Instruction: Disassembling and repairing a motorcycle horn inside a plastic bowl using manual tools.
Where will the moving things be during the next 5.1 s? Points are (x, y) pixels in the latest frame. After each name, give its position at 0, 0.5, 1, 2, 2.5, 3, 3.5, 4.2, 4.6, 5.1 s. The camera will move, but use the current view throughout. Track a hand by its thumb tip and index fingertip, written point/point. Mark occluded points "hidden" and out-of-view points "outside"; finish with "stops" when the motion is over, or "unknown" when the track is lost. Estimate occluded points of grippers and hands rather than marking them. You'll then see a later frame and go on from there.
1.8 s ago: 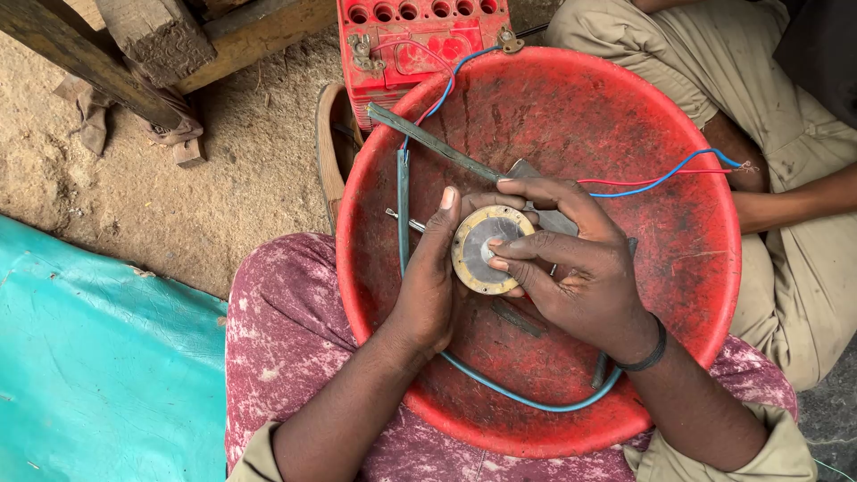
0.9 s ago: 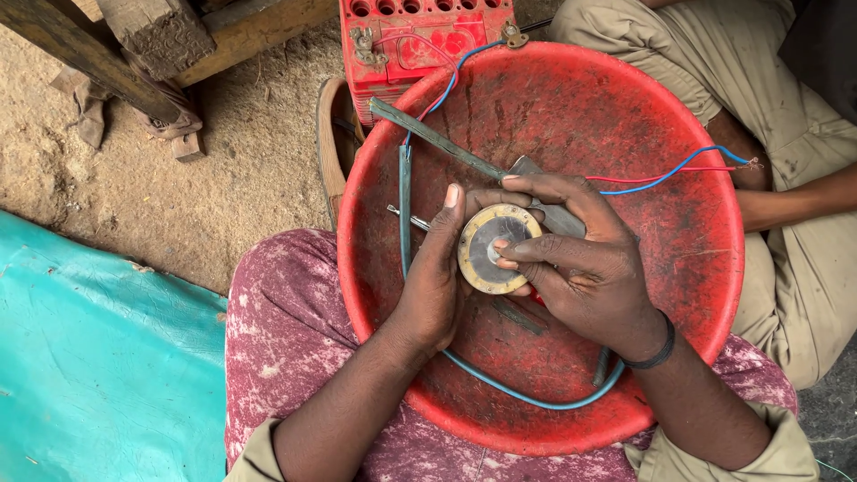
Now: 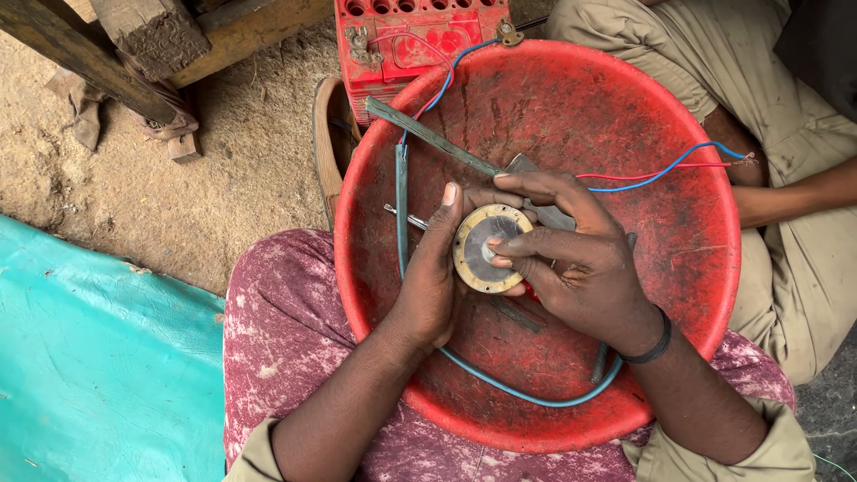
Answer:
round brass horn body with diaphragm: (493, 249) (494, 243) (476, 232) (474, 235) (473, 238) (472, 240) (473, 243) (452, 227) (452, 225) (438, 220)
assembled black and brass horn: hidden hidden hidden hidden hidden (813, 122) (706, 210) (761, 195) hidden hidden
red plastic bowl: (537, 246) (537, 246) (537, 246) (537, 246) (537, 246) (537, 246) (537, 246) (537, 246) (537, 246) (519, 247)
left hand: (444, 191)/(517, 207) (504, 225)/(507, 197) (481, 225)/(483, 183) (480, 227)/(487, 188) (477, 229)/(486, 190) (477, 227)/(484, 191) (478, 235)/(487, 196) (452, 214)/(456, 180) (452, 214)/(456, 178) (437, 208)/(441, 171)
right hand: (503, 258)/(499, 249) (504, 252)/(503, 224) (792, 144)/(769, 148) (670, 158)/(679, 154) (704, 150)/(720, 153) outside (783, 180)/(724, 163) outside (729, 170)/(741, 142) (653, 188)/(642, 189)

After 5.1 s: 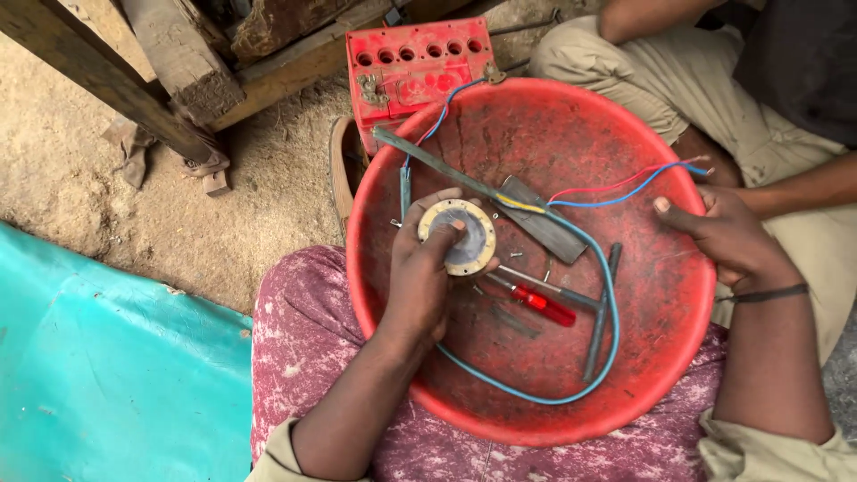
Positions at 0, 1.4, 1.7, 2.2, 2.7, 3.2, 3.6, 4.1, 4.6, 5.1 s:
round brass horn body with diaphragm: (457, 237) hidden hidden (477, 311) (467, 332) (453, 316) (452, 320) (440, 336) (448, 345) hidden
black plastic horn trumpet cover: hidden (801, 329) (801, 329) (801, 329) (789, 334) (790, 362) (521, 320) (460, 330) (464, 336) (460, 337)
red plastic bowl: (532, 261) (597, 245) (541, 273) (537, 293) stops
right hand: (658, 206)/(649, 206) (690, 381)/(700, 304) (662, 403)/(663, 363) (790, 356)/outside (747, 336)/(786, 318) outside/(800, 321) (533, 374)/(540, 241) (474, 382)/(480, 277) (463, 390)/(474, 282) (463, 395)/(476, 281)

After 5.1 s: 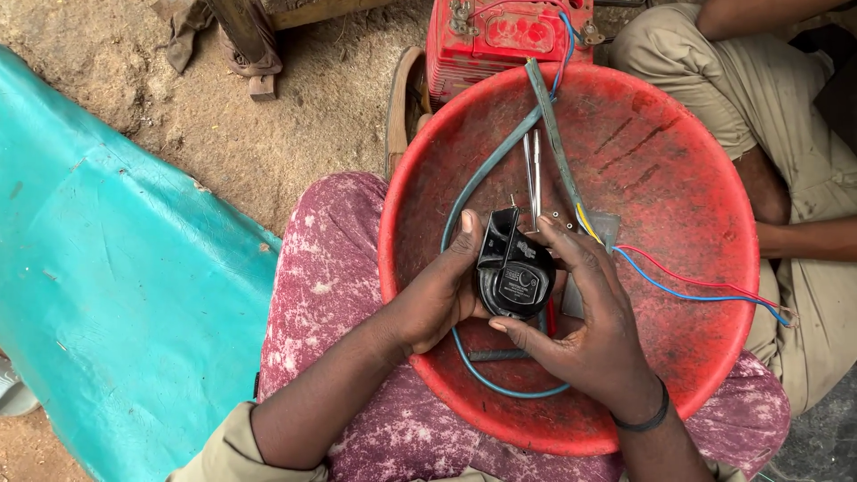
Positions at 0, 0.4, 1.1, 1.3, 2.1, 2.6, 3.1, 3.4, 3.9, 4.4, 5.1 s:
black plastic horn trumpet cover: (514, 269) (516, 273) (504, 273) (505, 253) (506, 258) (516, 266) (553, 243) (547, 249) (548, 258) stops
small silver screw: hidden hidden hidden hidden (545, 289) (491, 312) (553, 271) (543, 271) hidden hidden hidden
left hand: (465, 214)/(537, 231) (474, 220)/(537, 232) (468, 213)/(526, 235) (449, 202)/(513, 213) (460, 207)/(517, 214) (469, 211)/(523, 220) (503, 230)/(533, 234) (511, 242)/(532, 241) (514, 251)/(523, 248) (519, 254)/(526, 253) (523, 260)/(521, 253)
right hand: (494, 330)/(545, 218) (494, 335)/(537, 226) (603, 273)/(633, 222) (641, 234)/(635, 222) (552, 277)/(554, 268) (488, 320)/(496, 304) (551, 272)/(551, 263) (549, 274)/(551, 262) (548, 286)/(557, 276) (553, 289)/(568, 275) (553, 291)/(560, 271)

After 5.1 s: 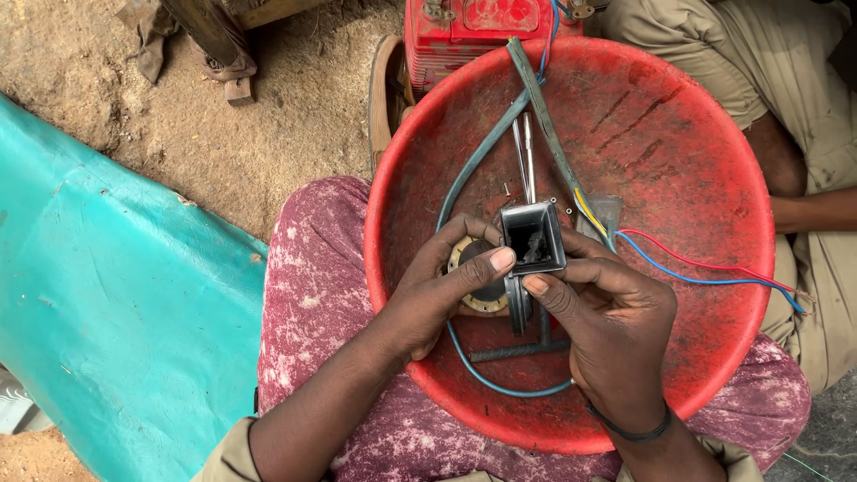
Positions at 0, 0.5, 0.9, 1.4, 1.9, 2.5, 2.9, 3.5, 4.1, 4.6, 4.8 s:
round brass horn body with diaphragm: (482, 284) (479, 282) (471, 274) (469, 272) (471, 273) (468, 274) (477, 271) (475, 266) (482, 267) stops
black plastic horn trumpet cover: (529, 258) (522, 256) (517, 252) (515, 253) (517, 253) (513, 251) (513, 249) (499, 243) (501, 234) stops
left hand: (500, 256)/(500, 247) (495, 250)/(493, 250) (491, 249)/(486, 247) (489, 249)/(484, 248) (493, 250)/(489, 251) (485, 243)/(485, 250) (438, 216)/(500, 219) (446, 224)/(503, 218) (482, 256)/(508, 220) (489, 263)/(502, 209) (493, 264)/(501, 210)
right hand: (534, 286)/(540, 265) (530, 289)/(541, 261) (495, 307)/(529, 252) (494, 307)/(528, 258) (497, 306)/(523, 262) (496, 318)/(512, 259) (491, 316)/(514, 256) (483, 306)/(496, 249) (493, 298)/(503, 243) (498, 297)/(507, 235) (503, 298)/(509, 237)

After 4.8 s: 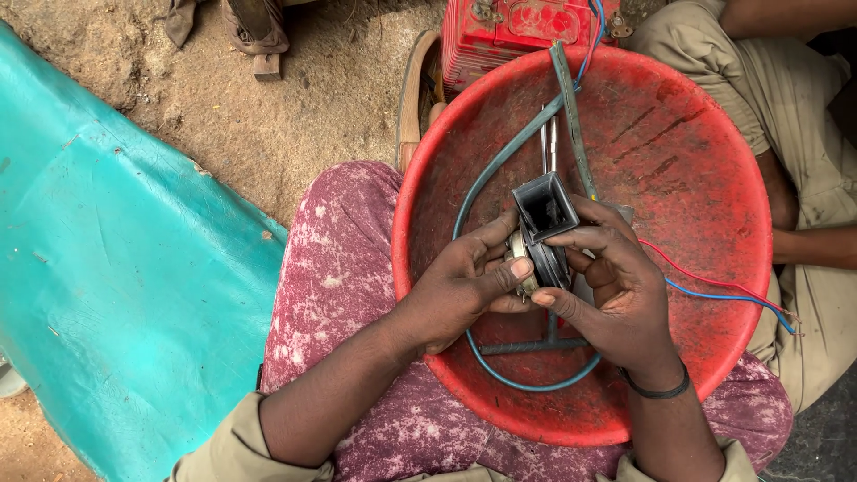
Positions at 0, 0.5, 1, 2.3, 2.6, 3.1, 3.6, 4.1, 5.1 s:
round brass horn body with diaphragm: (521, 262) (520, 265) (514, 263) (501, 254) (504, 258) (524, 278) (528, 273) (473, 287) (510, 293)
black plastic horn trumpet cover: (546, 232) (546, 233) (538, 232) (464, 213) (478, 208) (504, 218) (504, 220) (511, 275) (527, 245)
left hand: (529, 262)/(535, 210) (527, 266)/(534, 208) (519, 263)/(533, 208) (505, 210)/(519, 226) (495, 216)/(513, 233) (526, 248)/(539, 252) (525, 228)/(544, 243) (483, 211)/(537, 267) (506, 228)/(528, 259)
right hand: (538, 296)/(550, 237) (542, 307)/(551, 243) (545, 304)/(545, 249) (603, 230)/(587, 221) (565, 245)/(560, 233) (506, 233)/(511, 227) (504, 239)/(512, 228) (570, 302)/(586, 290) (568, 310)/(576, 306)

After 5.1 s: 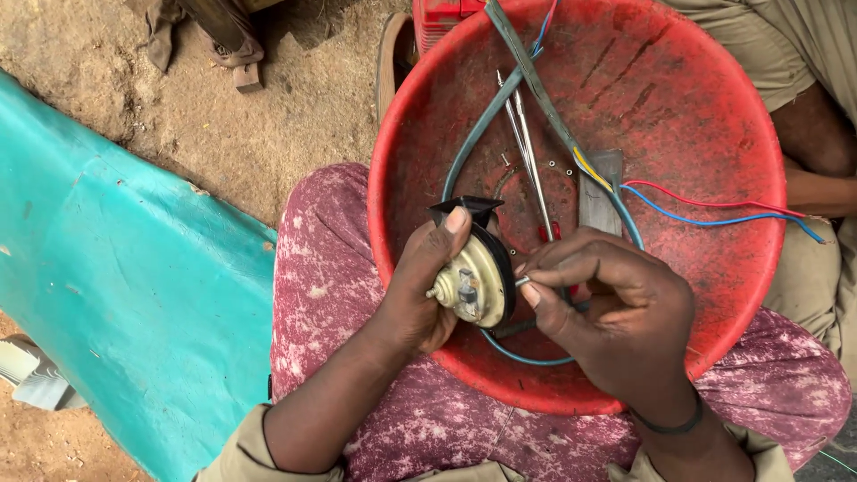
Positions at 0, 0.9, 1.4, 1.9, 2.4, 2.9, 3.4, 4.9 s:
round brass horn body with diaphragm: (471, 281) (479, 264) (478, 260) (484, 264) (484, 260) (484, 260) (484, 231) (440, 257)
black plastic horn trumpet cover: (482, 228) (444, 209) (435, 213) (431, 224) (431, 218) (432, 215) (428, 201) (451, 222)
tiny metal nut: (552, 163) (552, 163) (552, 163) (552, 163) (552, 163) (552, 163) (552, 163) (516, 249)
left hand: (454, 214)/(489, 242) (457, 218)/(469, 231) (493, 236)/(499, 233) (490, 235)/(493, 230) (481, 220)/(490, 217) (479, 219)/(489, 217) (446, 189)/(488, 199) (396, 166)/(462, 197)
right hand: (528, 292)/(537, 287) (525, 280)/(526, 245) (527, 259)/(526, 224) (535, 254)/(531, 222) (526, 258)/(523, 223) (527, 259)/(520, 229) (587, 214)/(564, 189) (536, 242)/(527, 234)

